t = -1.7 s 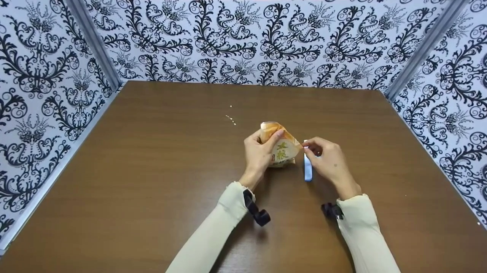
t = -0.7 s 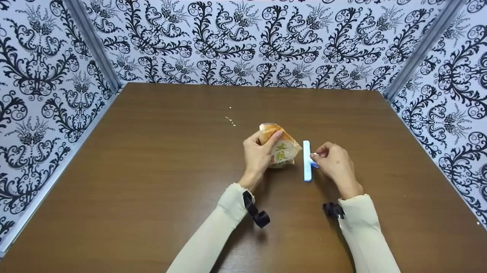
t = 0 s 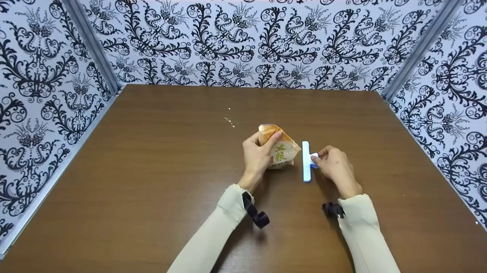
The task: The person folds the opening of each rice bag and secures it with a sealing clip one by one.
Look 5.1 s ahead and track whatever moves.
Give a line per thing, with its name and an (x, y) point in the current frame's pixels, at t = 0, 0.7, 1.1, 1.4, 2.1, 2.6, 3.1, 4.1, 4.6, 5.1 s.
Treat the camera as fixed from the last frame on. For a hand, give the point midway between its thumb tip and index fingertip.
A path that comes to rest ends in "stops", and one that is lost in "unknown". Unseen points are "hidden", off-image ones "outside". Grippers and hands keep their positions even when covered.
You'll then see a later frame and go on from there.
light blue sealing clip: (307, 162) (309, 162) (310, 163) (310, 160) (313, 141) (310, 140) (307, 144) (312, 151) (314, 158) (315, 162)
right hand: (317, 159) (317, 161) (317, 158) (319, 154) (321, 146) (319, 144) (314, 146) (321, 154) (323, 161) (323, 164)

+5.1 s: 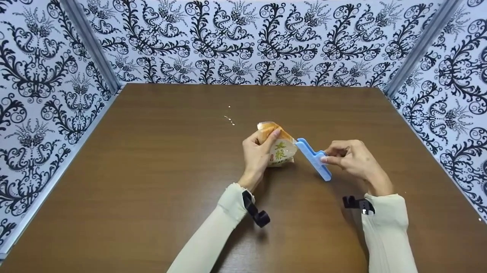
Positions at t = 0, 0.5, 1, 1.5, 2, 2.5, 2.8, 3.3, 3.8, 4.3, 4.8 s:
right hand: (323, 161) (321, 161) (321, 159) (319, 158) (319, 155) stops

